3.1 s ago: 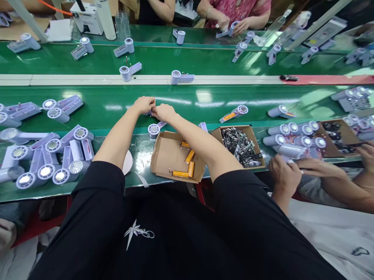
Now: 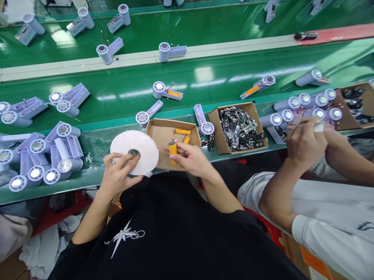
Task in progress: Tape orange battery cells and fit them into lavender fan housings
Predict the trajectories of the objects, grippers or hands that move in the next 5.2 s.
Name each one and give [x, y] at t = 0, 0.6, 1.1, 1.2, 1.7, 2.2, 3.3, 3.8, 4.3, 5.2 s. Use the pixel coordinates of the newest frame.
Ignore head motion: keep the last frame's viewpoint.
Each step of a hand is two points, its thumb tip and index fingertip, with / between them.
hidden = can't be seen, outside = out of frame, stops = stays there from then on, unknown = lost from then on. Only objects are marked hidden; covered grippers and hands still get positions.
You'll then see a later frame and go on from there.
white tape roll: [134, 153] [118, 153] [112, 155] [112, 155] [112, 155] [112, 155] [112, 155] [120, 148] [111, 142] [134, 143]
orange battery cell: [173, 152] [226, 118] [201, 147] [208, 151] [153, 96] [136, 102] [145, 82] stops
lavender fan housing: [166, 92] [166, 92] [166, 92] [166, 92] [166, 92] [166, 92] [189, 86] [206, 85] stops
lavender fan housing: [148, 114] [148, 114] [148, 112] [149, 109] [142, 108] [145, 106] [171, 90] stops
left hand: [139, 170]/[140, 157] [129, 170]/[126, 156] [138, 128]/[147, 115] [141, 122]/[145, 115] [136, 109]/[137, 108] [142, 99]/[142, 101] [115, 165]/[115, 154] [120, 162]/[120, 155] [127, 160]/[112, 143] [138, 161]/[134, 148]
right hand: [165, 157]/[161, 147] [210, 125]/[203, 116] [189, 144]/[187, 134] [197, 148]/[195, 138] [155, 109]/[159, 96] [145, 111]/[142, 101] [183, 90]/[190, 90] [140, 184]/[141, 176] [174, 168]/[166, 166] [174, 127]/[173, 128]

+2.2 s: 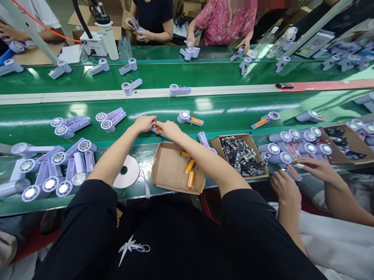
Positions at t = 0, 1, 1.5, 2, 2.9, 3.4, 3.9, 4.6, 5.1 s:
white tape roll: [125, 171] [124, 170] [135, 165] [127, 158] [147, 161] [149, 163] [148, 163] hidden hidden
orange battery cell: [159, 129] [216, 125] stops
orange battery cell: [189, 166] [189, 166] [189, 166] [189, 166] [189, 166] [189, 166] [193, 159] outside outside
lavender fan housing: [189, 119] [197, 118] [237, 121] stops
lavender fan housing: [155, 128] [210, 129] stops
left hand: [155, 123]/[154, 124] [125, 181]/[125, 170] [131, 178]/[135, 172] [138, 177]/[129, 159] [148, 179]/[147, 166] stops
right hand: [157, 133]/[155, 125] [191, 119]/[196, 119] [151, 202]/[151, 194] [185, 188]/[176, 186] [182, 150]/[181, 151] [184, 145]/[185, 152] [200, 139]/[193, 148] outside outside

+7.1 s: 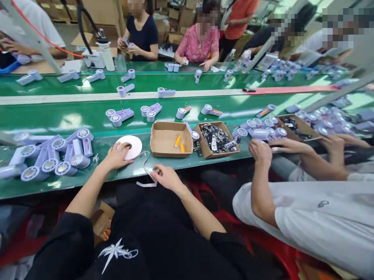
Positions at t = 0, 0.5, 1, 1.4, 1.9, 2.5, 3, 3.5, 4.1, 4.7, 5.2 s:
white tape roll: [129, 147] [120, 147] [109, 146] [129, 150] [134, 151] [119, 150] [157, 163] [114, 155] stops
orange battery cell: [178, 141] [178, 141] [173, 140] [169, 140] [156, 149] [174, 134] [176, 135] [204, 155] [206, 156] [173, 97] [175, 98]
lavender fan housing: [149, 109] [149, 109] [149, 109] [149, 109] [149, 109] [149, 109] [149, 109] [149, 109] [172, 101] [167, 100] [172, 94]
lavender fan housing: [117, 113] [117, 113] [117, 113] [117, 113] [117, 113] [117, 113] [117, 113] [117, 113] [117, 113] [117, 113] [137, 107]
left hand: [131, 161]/[131, 149] [120, 160]/[122, 150] [122, 161]/[114, 149] [126, 164]/[132, 152] [125, 163]/[138, 155] [126, 166]/[127, 153] [148, 174]/[160, 168] [138, 140]/[140, 133] [167, 111]/[166, 108] [168, 108]/[166, 107] [171, 104]/[170, 107]
right hand: [149, 174]/[151, 170] [142, 172]/[141, 164] [168, 140]/[173, 137] [165, 141]/[165, 136] [154, 150]/[151, 146] [170, 132]/[173, 126] [181, 128]/[185, 122] [204, 153]/[208, 150] [207, 153]/[208, 152] [173, 104]/[171, 99] [173, 108]/[172, 106]

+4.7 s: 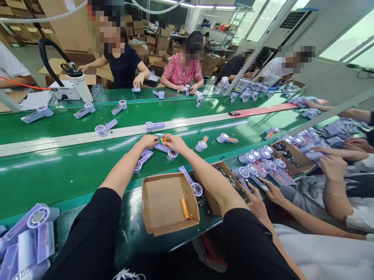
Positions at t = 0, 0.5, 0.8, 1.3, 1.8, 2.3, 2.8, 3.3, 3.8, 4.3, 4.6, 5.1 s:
white tape roll: [89, 246] [89, 246] [89, 246] [89, 246] [89, 246] [90, 246] [69, 274] [88, 256] [109, 247] [122, 257] [117, 255] [115, 245]
orange battery cell: [165, 140] [168, 144] [176, 146] [191, 151] stops
orange battery cell: [185, 208] [185, 208] [185, 208] [185, 208] [185, 208] [185, 208] [185, 208] [185, 208] [180, 205] [148, 231] [144, 242] [153, 224]
lavender fan housing: [159, 146] [165, 145] [168, 142] [185, 148] stops
lavender fan housing: [171, 154] [171, 154] [171, 154] [179, 152] [196, 191] [164, 268] [120, 265] outside stops
lavender fan housing: [143, 154] [144, 154] [145, 154] [146, 154] [125, 177] [110, 194] stops
lavender fan housing: [143, 160] [143, 160] [143, 160] [150, 159] [127, 183] [117, 206] stops
left hand: [159, 145]/[157, 142] [162, 141]/[161, 143] [165, 137]/[163, 141] [146, 173]/[145, 154] [120, 199]/[126, 180] [91, 268]/[98, 234] outside [92, 270]/[88, 271] [108, 266]/[110, 259] [113, 275]/[125, 261] [106, 272]/[123, 258] [115, 269]/[126, 250]
right hand: [164, 144]/[162, 137] [165, 148]/[163, 145] [165, 149]/[165, 144] [177, 158]/[176, 149] [194, 197]/[193, 179] [173, 275]/[167, 251] [135, 275]/[122, 269] outside [182, 206]/[179, 200] [157, 250]/[148, 262] [154, 257]/[151, 233] [143, 245]/[147, 217]

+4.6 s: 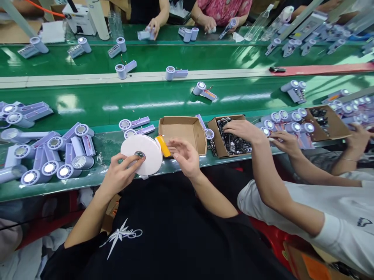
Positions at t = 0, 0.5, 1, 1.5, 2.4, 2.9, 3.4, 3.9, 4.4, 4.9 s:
white tape roll: [141, 156] [139, 151] [111, 162] [113, 166] stops
orange battery cell: [163, 146] [169, 141] [207, 140] [205, 148] [181, 135] [164, 123] [149, 89] [153, 98] [152, 101] [158, 97]
lavender fan housing: [152, 159] [152, 159] [152, 159] [144, 154] [131, 97] [141, 101] [144, 99] [148, 98] [145, 97] [162, 91]
lavender fan housing: [28, 117] [28, 117] [28, 117] [28, 117] [28, 117] [28, 117] [28, 117] [28, 117] [28, 117] [91, 114]
lavender fan housing: hidden hidden [43, 102] [43, 102] [43, 102] [43, 102] [43, 102] [43, 102] [43, 102] [91, 109]
left hand: [133, 166]/[146, 158] [139, 166]/[147, 156] [133, 172]/[128, 159] [139, 164]/[138, 155] [131, 103]/[134, 102] [139, 103]/[142, 104] unknown
right hand: [171, 154]/[168, 143] [162, 149]/[164, 138] [200, 143]/[213, 129] [199, 152]/[208, 141] [179, 141]/[187, 130] [167, 128]/[171, 119] [150, 96]/[149, 88] [156, 105]/[153, 101] [158, 106]/[154, 102] [170, 131]/[167, 129]

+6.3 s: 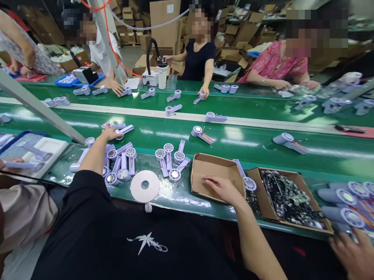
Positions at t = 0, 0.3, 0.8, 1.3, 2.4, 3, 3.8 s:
white tape roll: [145, 186] [145, 186] [145, 186] [145, 186] [145, 186] [141, 184] [132, 228]
lavender fan housing: [123, 131] [124, 128] [122, 123] [125, 123] [154, 155] [154, 162] [154, 162]
lavender fan housing: [113, 126] [113, 126] [114, 120] [119, 122] hidden [146, 167] [146, 167]
left hand: [122, 133]/[117, 129] [122, 128]/[121, 128] [124, 131]/[119, 123] [126, 131]/[122, 124] [145, 161]/[148, 165] [146, 201]/[148, 204] [143, 237]/[135, 226]
right hand: [205, 180]/[201, 180] [204, 180]/[199, 180] [206, 182]/[202, 181] [207, 180]/[203, 180] [204, 180]/[200, 179] [207, 176]/[202, 174] [200, 190]/[202, 186]

